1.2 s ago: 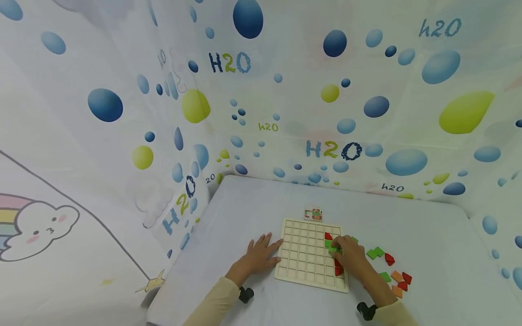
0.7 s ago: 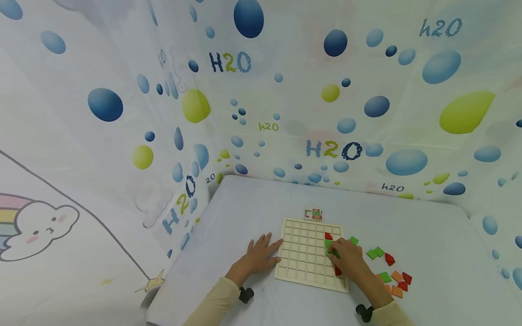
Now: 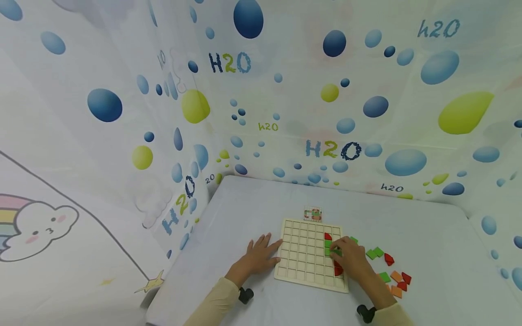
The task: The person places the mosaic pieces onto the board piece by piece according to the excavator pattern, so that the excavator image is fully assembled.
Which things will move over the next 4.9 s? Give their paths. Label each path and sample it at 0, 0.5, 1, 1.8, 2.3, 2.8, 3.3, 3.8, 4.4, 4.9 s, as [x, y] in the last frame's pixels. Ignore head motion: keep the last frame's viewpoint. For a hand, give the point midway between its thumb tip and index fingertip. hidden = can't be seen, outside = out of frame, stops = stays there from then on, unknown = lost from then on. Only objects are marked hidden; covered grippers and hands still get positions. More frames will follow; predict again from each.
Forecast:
green square tile: [355, 240] [353, 241] [353, 238] [347, 244] [329, 260] stops
right hand: [325, 252] [350, 241] [347, 238] [340, 244] [323, 262] [321, 264] [337, 250] [351, 245] [350, 243] [347, 248]

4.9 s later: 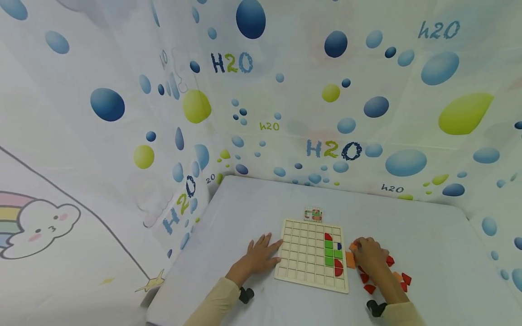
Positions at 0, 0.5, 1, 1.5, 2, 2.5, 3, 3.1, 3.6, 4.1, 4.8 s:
orange square tile: [353, 247] [337, 262] [329, 270] stops
orange square tile: [349, 255] [349, 255] [349, 255] [349, 255] [349, 255] [349, 255] [350, 253] [350, 252] [352, 248] [351, 236] [322, 234]
right hand: [347, 248] [330, 261] [322, 272] [321, 274] [326, 269] [347, 255] [346, 254] [347, 252] [346, 248] [347, 236] [315, 234]

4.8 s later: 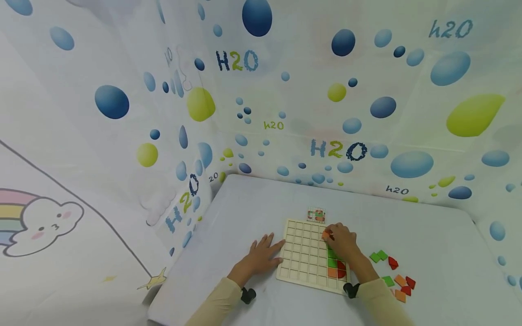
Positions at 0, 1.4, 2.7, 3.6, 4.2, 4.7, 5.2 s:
red quarter-circle tile: [391, 261] [391, 261] [397, 253] [392, 245] [358, 237] [329, 242] [323, 244]
right hand: [319, 234] [323, 239] [389, 255] [387, 246] [351, 239] [322, 243] [316, 247]

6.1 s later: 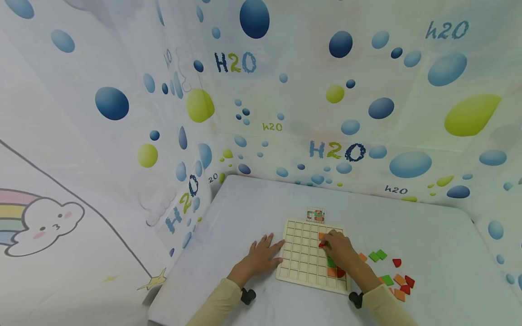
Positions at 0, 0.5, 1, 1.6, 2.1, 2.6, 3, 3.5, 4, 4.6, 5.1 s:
green square tile: [381, 254] [381, 254] [381, 254] [383, 249] [372, 240] [353, 241] [331, 245] [323, 251] stops
right hand: [316, 248] [349, 243] [380, 258] [378, 249] [367, 240] [348, 241] [325, 244] [314, 253] [314, 256] [353, 248] [369, 255]

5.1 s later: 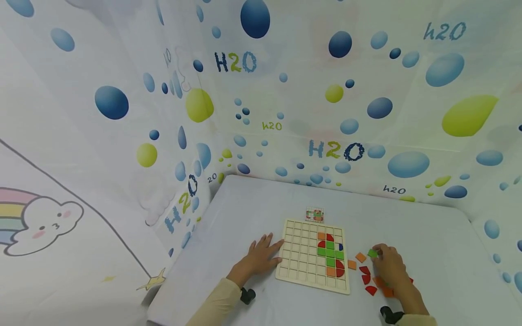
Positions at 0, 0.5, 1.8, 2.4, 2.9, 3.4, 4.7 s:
green square tile: [372, 254] [370, 250] [352, 242] [325, 256] [322, 259] stops
right hand: [368, 254] [365, 250] [346, 243] [319, 256] [314, 264] [320, 260] [358, 249]

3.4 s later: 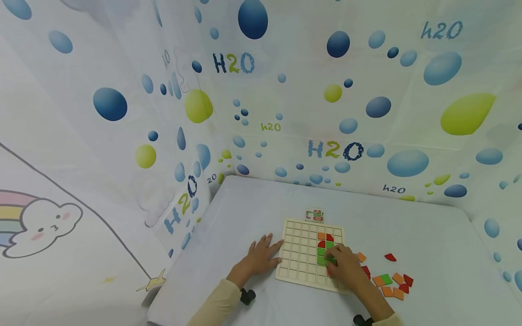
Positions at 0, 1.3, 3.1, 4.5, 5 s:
orange square tile: [361, 257] [364, 249] [321, 268] stops
red quarter-circle tile: [391, 257] [391, 257] [391, 257] [386, 252] [380, 251]
right hand: [320, 260] [357, 250] [313, 273] [375, 256] [370, 253]

